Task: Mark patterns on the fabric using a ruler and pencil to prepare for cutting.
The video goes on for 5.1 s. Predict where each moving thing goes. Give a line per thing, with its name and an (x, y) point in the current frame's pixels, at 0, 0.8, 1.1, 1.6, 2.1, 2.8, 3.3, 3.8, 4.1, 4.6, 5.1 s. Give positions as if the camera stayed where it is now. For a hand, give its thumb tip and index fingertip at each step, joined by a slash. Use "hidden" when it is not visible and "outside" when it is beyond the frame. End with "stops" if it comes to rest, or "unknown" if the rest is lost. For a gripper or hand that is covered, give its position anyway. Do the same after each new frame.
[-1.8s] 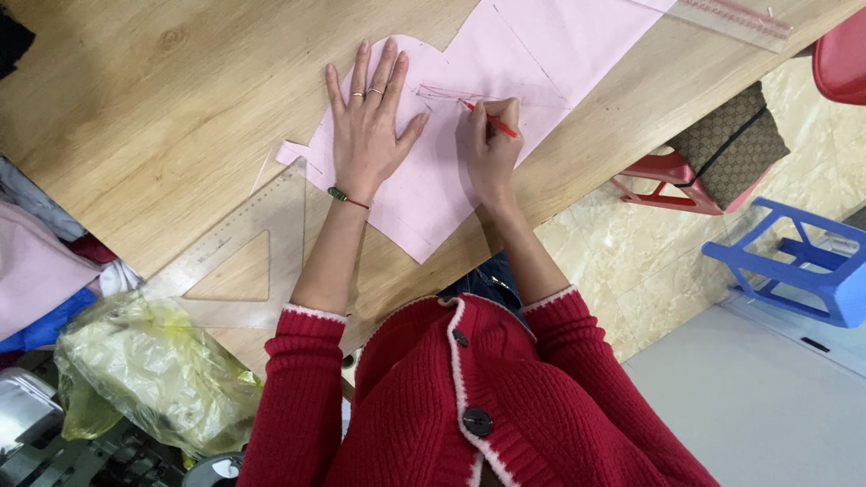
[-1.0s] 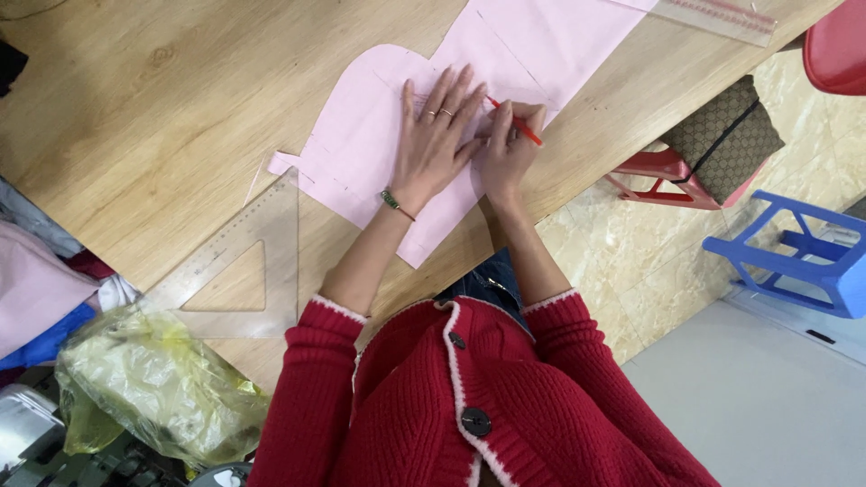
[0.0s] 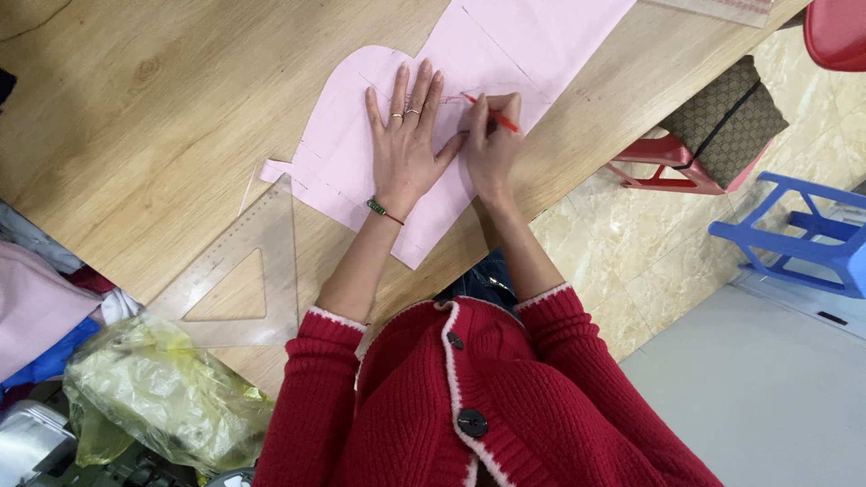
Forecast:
red pencil: (491, 112) (574, 105) (570, 80) (590, 55) (570, 54) (568, 56) (555, 52) (562, 58) (543, 45) (541, 48) (548, 51)
left hand: (467, 131)/(438, 73) (473, 135)/(448, 77) (523, 173)/(524, 118) (546, 149)/(530, 98) (560, 143)/(543, 100) (559, 142)/(543, 100) (561, 142)/(538, 97) (563, 141)/(539, 97) (567, 139)/(528, 98) stops
right hand: (488, 96)/(485, 111) (568, 87)/(559, 100) (557, 65)/(561, 81) (567, 52)/(579, 63) (549, 64)/(557, 68) (549, 73)/(559, 72) (537, 63)/(549, 65) (542, 74)/(555, 72) (526, 58)/(544, 57) (529, 58)/(545, 57) (534, 61)/(550, 59)

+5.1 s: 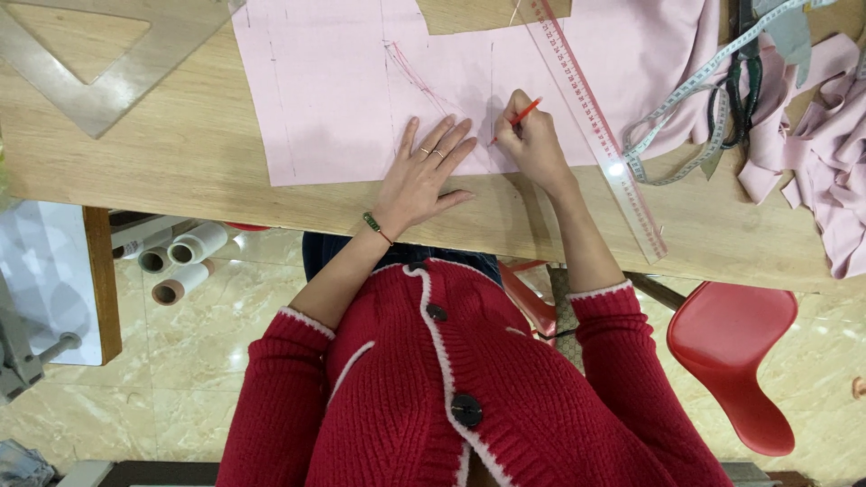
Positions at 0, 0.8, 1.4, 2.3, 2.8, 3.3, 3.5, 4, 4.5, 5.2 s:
red pencil: (516, 119) (514, 107) (589, 128) (481, 152) (404, 169) (419, 139) (409, 143) (397, 144) (361, 128) (282, 47)
long clear ruler with red markings: (568, 78) (568, 78) (568, 78) (303, 99) outside (271, 267) (269, 274) (261, 270) (257, 267) (253, 263)
left hand: (477, 195)/(475, 138) (477, 196)/(475, 139) (472, 208)/(478, 157) (337, 198)/(341, 152) outside (307, 266)/(302, 238) (310, 258)/(301, 238) (309, 247)/(297, 226) (310, 243)/(294, 223) (308, 244)/(289, 226)
right hand: (502, 117)/(512, 125) (499, 112)/(509, 119) (574, 121)/(561, 125) (435, 190)/(432, 183) (378, 159)/(364, 156) (398, 134)/(386, 139) (384, 137)/(372, 143) (378, 131)/(365, 139) (348, 106)/(336, 118) (268, 43)/(277, 60)

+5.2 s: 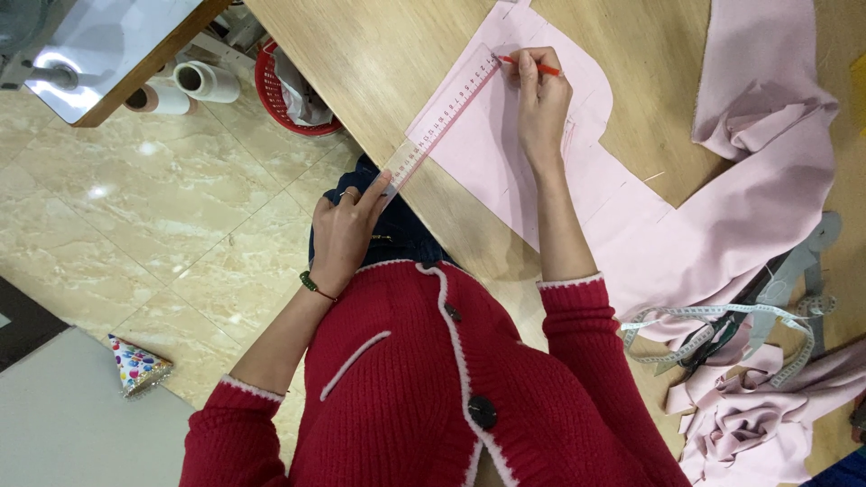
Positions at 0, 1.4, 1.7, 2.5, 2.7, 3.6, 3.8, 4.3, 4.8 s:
red pencil: (529, 65) (579, 212) (622, 206) (630, 193) (631, 193) (663, 164) (563, 90) (567, 89) (593, 126)
long clear ruler with red markings: (377, 189) (425, 37) (446, 94) (484, 74) (481, 71) stops
left hand: (383, 196)/(386, 172) outside (426, 62)/(428, 70) (491, 126)/(494, 87) (491, 139)/(497, 83) (493, 134)/(494, 81) (504, 137)/(499, 85) (524, 166)/(536, 101) (522, 164)/(527, 100)
right hand: (527, 54)/(512, 66) (544, 193)/(606, 160) (600, 194)/(611, 179) (609, 183)/(631, 162) (611, 181)/(631, 162) (665, 148)/(622, 140) (578, 81)/(552, 88) (556, 76)/(545, 88) (548, 66)/(544, 85)

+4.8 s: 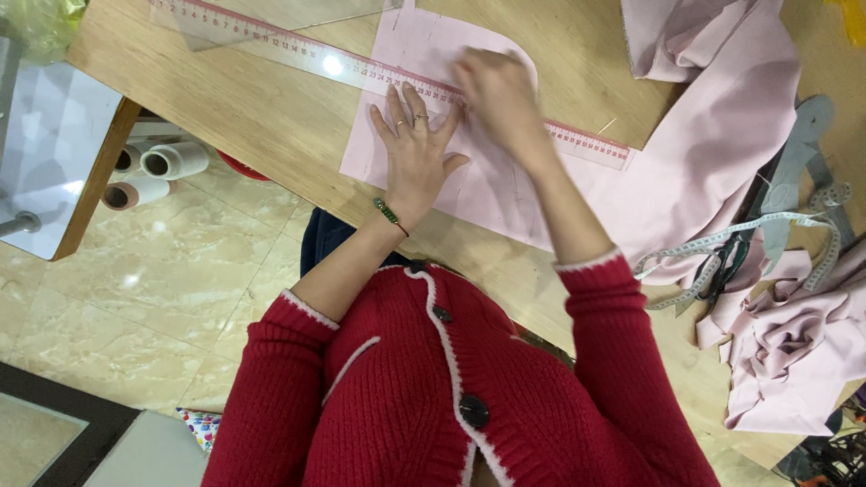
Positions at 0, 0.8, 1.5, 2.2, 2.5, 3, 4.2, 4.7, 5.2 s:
red pencil: (521, 103) (575, 135) (508, 121) (440, 107) (430, 97) (426, 95) (378, 209) (451, 236) (486, 275)
long clear ruler with red markings: (390, 81) (403, 86) (114, 142) (371, 126) (368, 124) (367, 126) (368, 124) (284, 163) (256, 82)
left hand: (471, 158)/(449, 97) (436, 150)/(429, 118) (133, 126)/(62, 105) (348, 187)/(339, 154) (348, 186)/(339, 150) (352, 187)/(338, 151) (353, 189)/(342, 154) (276, 176)/(249, 142) outside
right hand: (450, 65)/(455, 81) (545, 152)/(563, 131) (474, 208)/(450, 204) (455, 105)/(445, 103) (448, 99)/(431, 88) (438, 94)/(423, 85) (365, 203)/(365, 207) (452, 227)/(439, 217) (384, 260)/(428, 234)

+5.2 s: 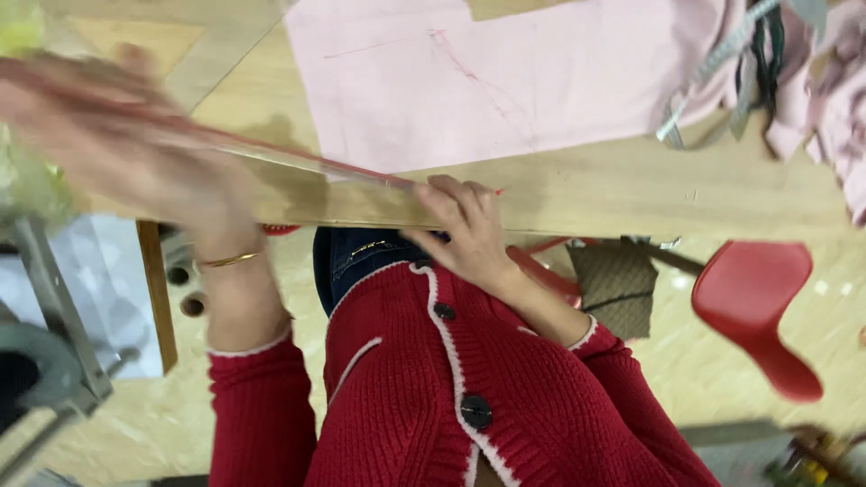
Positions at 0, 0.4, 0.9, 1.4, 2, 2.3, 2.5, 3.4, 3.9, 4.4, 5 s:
red pencil: (495, 192) (546, 135) (603, 72) (561, 107) (557, 121) (559, 116) (557, 126) (599, 51) stops
long clear ruler with red markings: (203, 135) (511, 79) (572, 31) (571, 38) stops
light blue measuring tape: (717, 57) (717, 57) (717, 57) (717, 57) (717, 57) (717, 57) (717, 57) (717, 57) (753, 39) (750, 35) (712, 48)
left hand: (42, 130)/outside (441, 122)/(427, 92) (508, 186)/(513, 164) (523, 184)/(528, 163) (523, 176)/(524, 158) (525, 176)/(523, 159) (525, 174)/(525, 157) (526, 176)/(524, 159) (527, 174)/(525, 156) (524, 175)/(523, 158) (516, 178)/(518, 165)
right hand: (401, 232)/(421, 185) (536, 150)/(557, 116) (608, 56)/(608, 32) (564, 102)/(563, 100) (557, 107)/(563, 115) (561, 101)/(564, 110) (555, 111)/(563, 120) (692, 70)/(686, 36) (724, 70)/(729, 58) (731, 61)/(725, 38) (669, 100)/(662, 96)

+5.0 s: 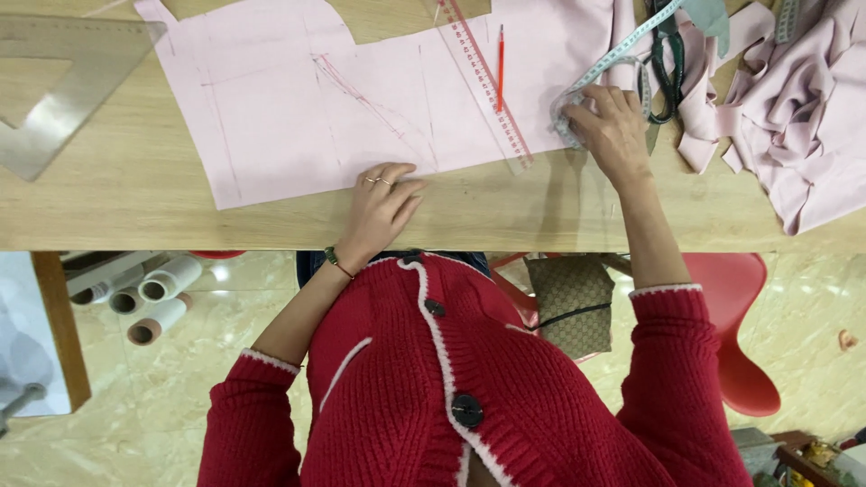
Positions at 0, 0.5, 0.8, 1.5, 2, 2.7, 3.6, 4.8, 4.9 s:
light blue measuring tape: (605, 64) (590, 56) (538, 118) (528, 126) (528, 129) (528, 129) (536, 135) stops
left hand: (421, 196)/(422, 183) (360, 177)/(360, 160) (336, 117)/(333, 82) (333, 105)/(329, 62) (334, 103)/(329, 61) (339, 101)/(331, 61) (358, 78)/(355, 93) (355, 83)/(357, 89) (374, 104)/(383, 96)
right hand: (577, 115)/(569, 111) (563, 96)/(553, 74) (355, 82)/(362, 91) (342, 75)/(345, 82) (344, 73)/(341, 76) (363, 88)/(360, 86) (391, 104)/(388, 89) (405, 109)/(404, 114) (404, 107)/(405, 113)

